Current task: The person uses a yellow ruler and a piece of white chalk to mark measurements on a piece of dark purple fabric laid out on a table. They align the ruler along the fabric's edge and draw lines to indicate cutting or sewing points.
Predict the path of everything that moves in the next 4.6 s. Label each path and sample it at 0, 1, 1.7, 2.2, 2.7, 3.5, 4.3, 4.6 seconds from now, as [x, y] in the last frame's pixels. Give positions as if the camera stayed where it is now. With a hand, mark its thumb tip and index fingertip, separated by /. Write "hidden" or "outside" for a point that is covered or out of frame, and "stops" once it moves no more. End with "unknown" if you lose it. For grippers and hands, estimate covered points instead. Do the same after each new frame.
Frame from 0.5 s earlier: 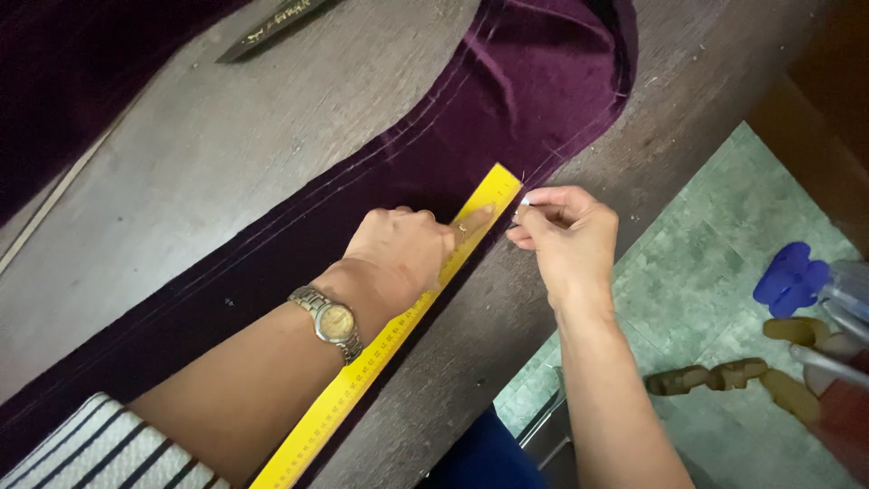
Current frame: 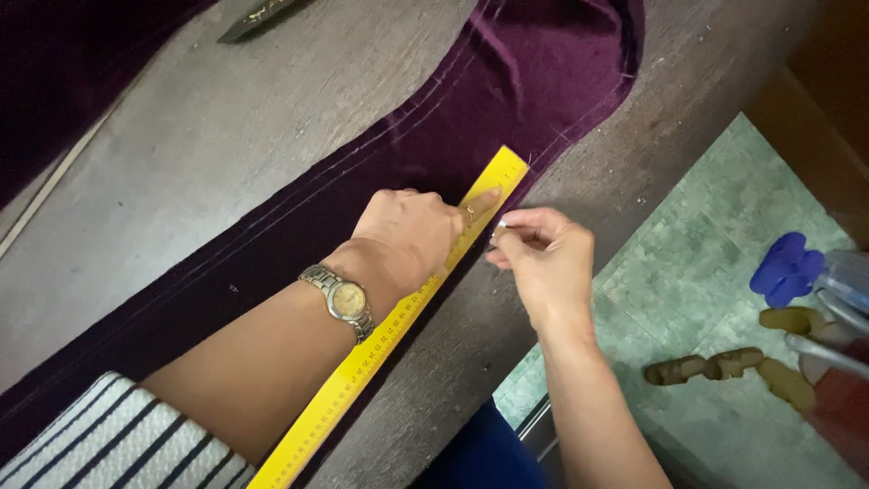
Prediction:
small white chalk piece: [500, 227] [478, 258] [435, 314] [461, 281] [422, 332] [442, 308] [464, 275] [458, 283]
left hand: [434, 272]/[461, 228] [401, 315]/[411, 285] [394, 301]/[423, 264] [404, 315]/[428, 264] [405, 313]/[437, 255] [399, 315]/[444, 253] [398, 300]/[445, 250] [399, 296]/[445, 249]
right hand: [498, 234]/[500, 223] [479, 261]/[482, 251] [437, 315]/[440, 306] [463, 281]/[470, 273] [423, 334]/[426, 325] [444, 313]/[450, 300] [465, 282]/[471, 271] [458, 289]/[463, 278]

